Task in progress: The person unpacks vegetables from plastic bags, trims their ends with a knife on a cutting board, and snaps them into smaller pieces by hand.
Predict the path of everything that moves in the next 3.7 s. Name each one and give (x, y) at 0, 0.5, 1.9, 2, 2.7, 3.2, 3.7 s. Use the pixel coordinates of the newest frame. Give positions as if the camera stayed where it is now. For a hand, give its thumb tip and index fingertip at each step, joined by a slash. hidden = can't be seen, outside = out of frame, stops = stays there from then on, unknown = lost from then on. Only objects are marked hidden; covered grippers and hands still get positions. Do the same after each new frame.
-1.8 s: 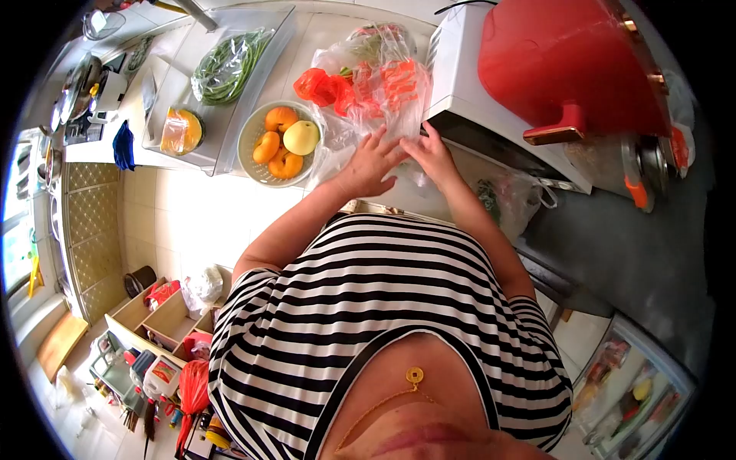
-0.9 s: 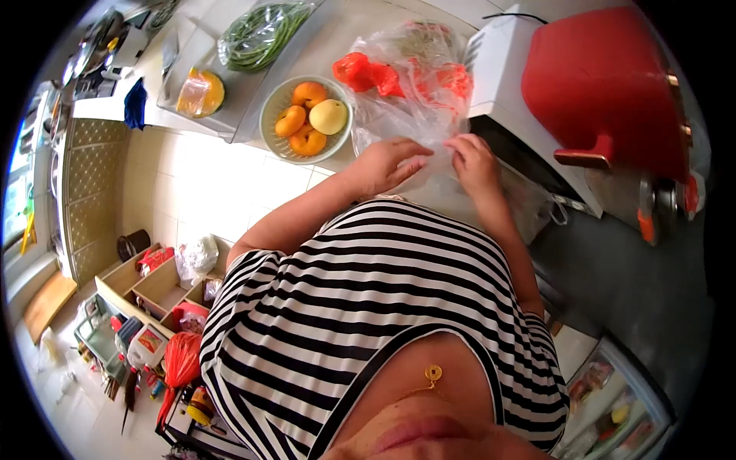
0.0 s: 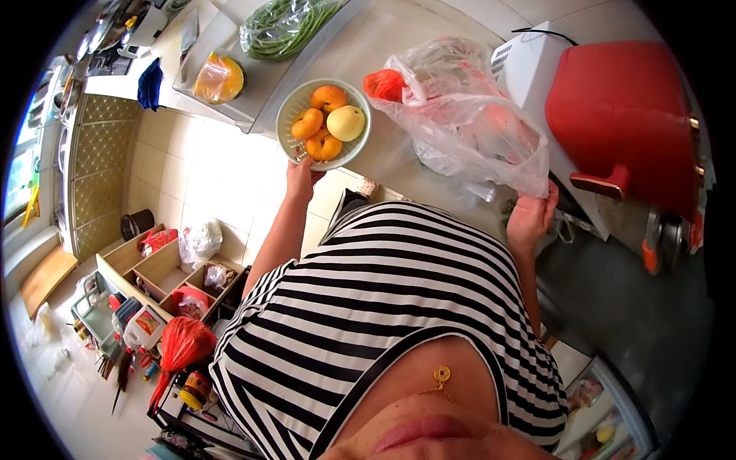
translucent white plastic bag with red print: (469, 117) (485, 158) (491, 172) (491, 172) (476, 178) (431, 145) (469, 158)
red plastic vegetable bag: (389, 86) (404, 154) (437, 189) (437, 189) (403, 155) (407, 139) (396, 205)
bunch of green garlic scapes: (457, 53) (457, 53) (457, 53) (457, 53) hidden hidden (443, 157)
pale green basket of fruit: (323, 123) (333, 107) (390, 37) stops
left hand: (312, 157)/(306, 144) (317, 138)/(313, 126) (443, 134)/(444, 115) (445, 172)/(454, 167) (405, 127)/(401, 120) (413, 105)/(428, 106) (446, 201)/(465, 177)
right hand: (535, 188)/(541, 174) (574, 228)/(571, 208) (555, 204)/(554, 188) (553, 205)/(552, 189) (540, 214)/(541, 200) (484, 197)/(510, 169) (478, 158)/(483, 143)

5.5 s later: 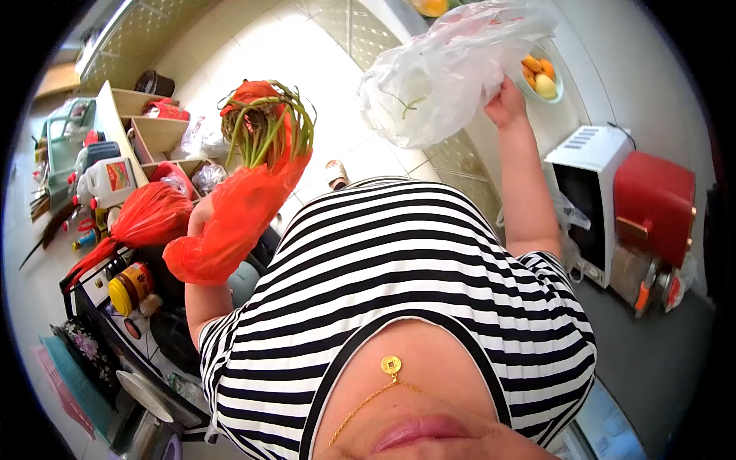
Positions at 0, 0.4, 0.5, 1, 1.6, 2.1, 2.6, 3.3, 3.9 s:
translucent white plastic bag with red print: (449, 75) (329, 21) outside (202, 12) (199, 11) (195, 30) (232, 117) (232, 117) hidden
red plastic vegetable bag: (239, 213) (170, 177) (168, 172) (170, 86) (118, 88) (71, 126) (68, 101) (93, 38) hidden
bunch of green garlic scapes: (265, 132) (173, 94) (181, 86) (170, 45) (90, 81) (46, 141) (51, 111) hidden hidden
single curved garlic scape: hidden hidden hidden hidden hidden hidden (118, 86) (116, 6) hidden
left hand: (230, 193)/(250, 173) (185, 142)/(190, 110) (186, 141)/(189, 112) (168, 74)/(184, 61) (103, 91)/(114, 80) (67, 119)/(75, 110) (62, 108)/(69, 100) (86, 43)/(92, 40) unknown
right hand: (496, 66)/(482, 57) (341, 19)/(325, 20) (297, 17)/(281, 21) outside/(199, 3) outside (194, 28)/(198, 30) (114, 87)/(119, 100) (120, 5)/(118, 10) outside

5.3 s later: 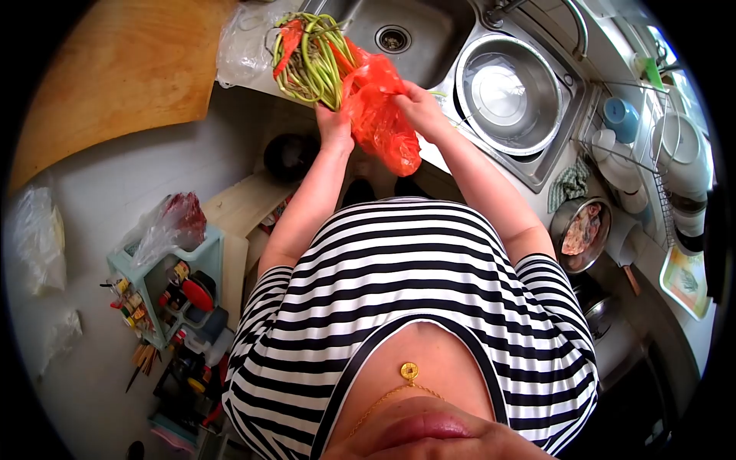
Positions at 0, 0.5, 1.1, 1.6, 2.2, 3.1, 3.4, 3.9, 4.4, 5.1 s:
red plastic vegetable bag: (379, 113) (388, 116) (374, 131) (370, 149) (357, 161) (356, 185) (353, 185) (351, 183) (349, 164) (346, 145)
bunch of green garlic scapes: (315, 63) (304, 64) (296, 74) (280, 83) (296, 87) (295, 99) (311, 100) (345, 114) (365, 109) (358, 111)
left hand: (356, 90)/(341, 72) (328, 93)/(320, 73) (319, 105)/(319, 83) (309, 114)/(303, 84) (304, 122)/(306, 93) (293, 137)/(295, 104) (301, 139)/(302, 107) (292, 124)/(301, 110) (301, 118)/(309, 113) (306, 119)/(306, 110)
right hand: (389, 95)/(388, 79) (407, 88)/(390, 83) (392, 111)/(377, 100) (347, 86)/(347, 75) (361, 68)/(352, 70) (334, 92)/(331, 96) (318, 97)/(314, 100) (335, 100)/(320, 99) (333, 118)/(325, 109) (329, 121)/(319, 113)

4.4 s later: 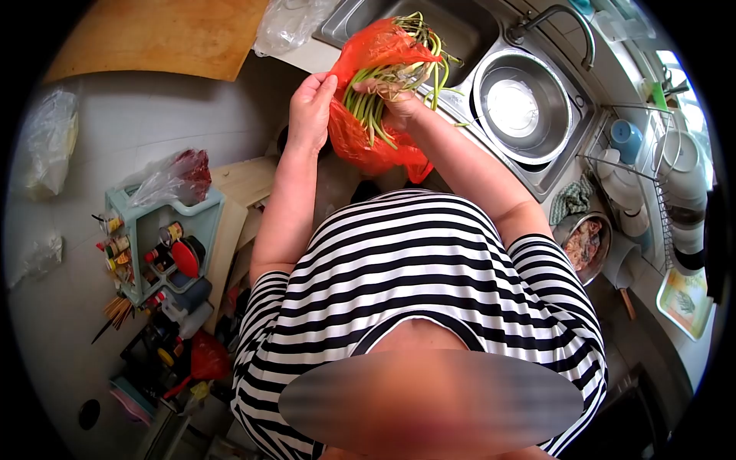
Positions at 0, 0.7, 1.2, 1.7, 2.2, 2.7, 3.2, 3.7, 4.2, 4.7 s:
red plastic vegetable bag: (366, 127) (367, 108) (354, 113) (359, 98) (322, 83) (345, 71) (334, 62) (282, 75) (202, 59) (232, 42)
bunch of green garlic scapes: (389, 80) (383, 77) (386, 67) (376, 70) (402, 60) (432, 44) (429, 40) (435, 30) (449, 29) (438, 41)
left hand: (331, 74)/(338, 72) (334, 79)/(336, 73) (343, 28)/(336, 8) (329, 26)/(336, 14) (226, 43)/(228, 44) (308, 102)/(299, 74) (281, 103)/(288, 92) (214, 105)/(220, 93) (143, 113)/(150, 95) (167, 72)/(171, 58)
right hand: (359, 82)/(353, 76) (357, 80)/(348, 74) (350, 67)/(343, 68) (353, 101)/(343, 78) (369, 108)/(367, 88) (403, 40)/(400, 36) (448, 15)/(444, 15) (484, 8)/(477, 5) (494, 12)/(488, 11) (474, 13)/(470, 14)

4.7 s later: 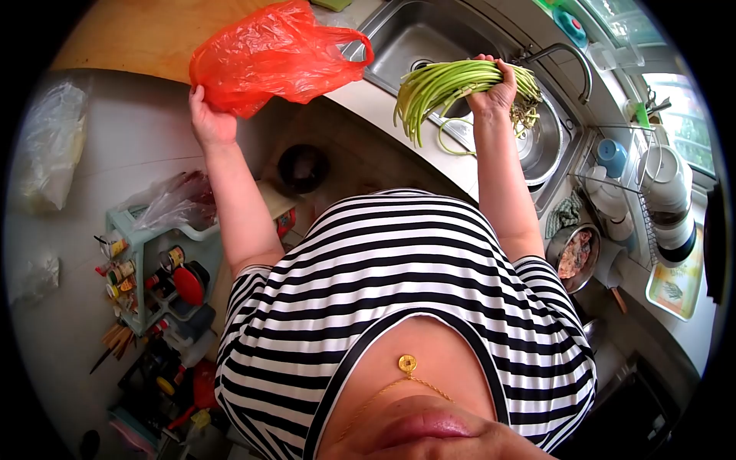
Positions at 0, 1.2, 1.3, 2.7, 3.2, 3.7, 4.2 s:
red plastic vegetable bag: (274, 60) (344, 43) stops
bunch of green garlic scapes: (466, 80) (484, 93) (486, 93) (495, 113) (478, 111) (463, 129) (459, 136)
left hand: (197, 82)/(201, 67) (420, 105)/(419, 101) (422, 107)/(420, 102) (430, 95)/(430, 108) (405, 113)/(410, 102) (412, 124)/(423, 124) (418, 108)/(415, 73)
right hand: (500, 58)/(496, 58) (476, 70)/(475, 69) (474, 70)/(475, 69) (432, 86)/(436, 91) (505, 89)/(502, 90) (504, 108)/(499, 106) (473, 112)/(467, 102)

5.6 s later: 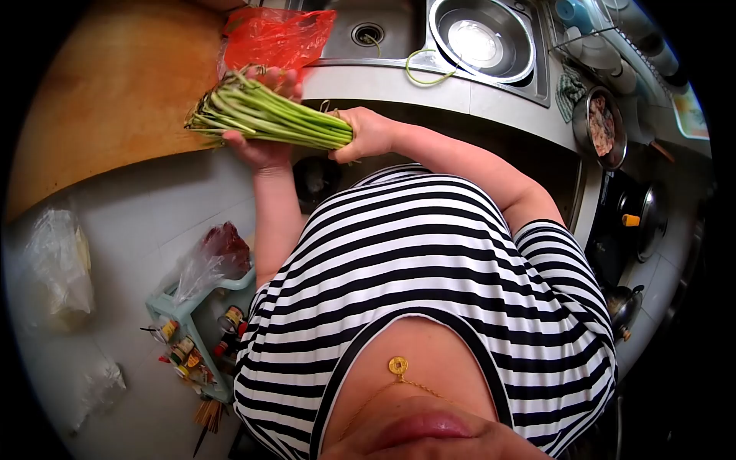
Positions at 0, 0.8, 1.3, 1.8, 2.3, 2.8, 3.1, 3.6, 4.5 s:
bunch of green garlic scapes: (270, 115) (316, 90) (441, 88) (558, 263) (515, 334) (525, 345) (517, 359) (526, 362) (540, 362)
left hand: (234, 127)/(263, 68) (295, 69)/(295, 53) (449, 60)/(459, 61) (547, 269)/(551, 254) (510, 339)/(525, 336) (521, 342)/(521, 341) (515, 354)/(516, 355) (515, 364)/(519, 362) (527, 367)/(532, 364)
right hand: (335, 151)/(322, 134) (369, 110)/(366, 78) (439, 142)/(444, 113) (530, 290)/(544, 270) (505, 337)/(512, 333) (522, 352)/(525, 351) (517, 365)/(519, 364) (517, 379)/(525, 380) (518, 363)/(520, 363)

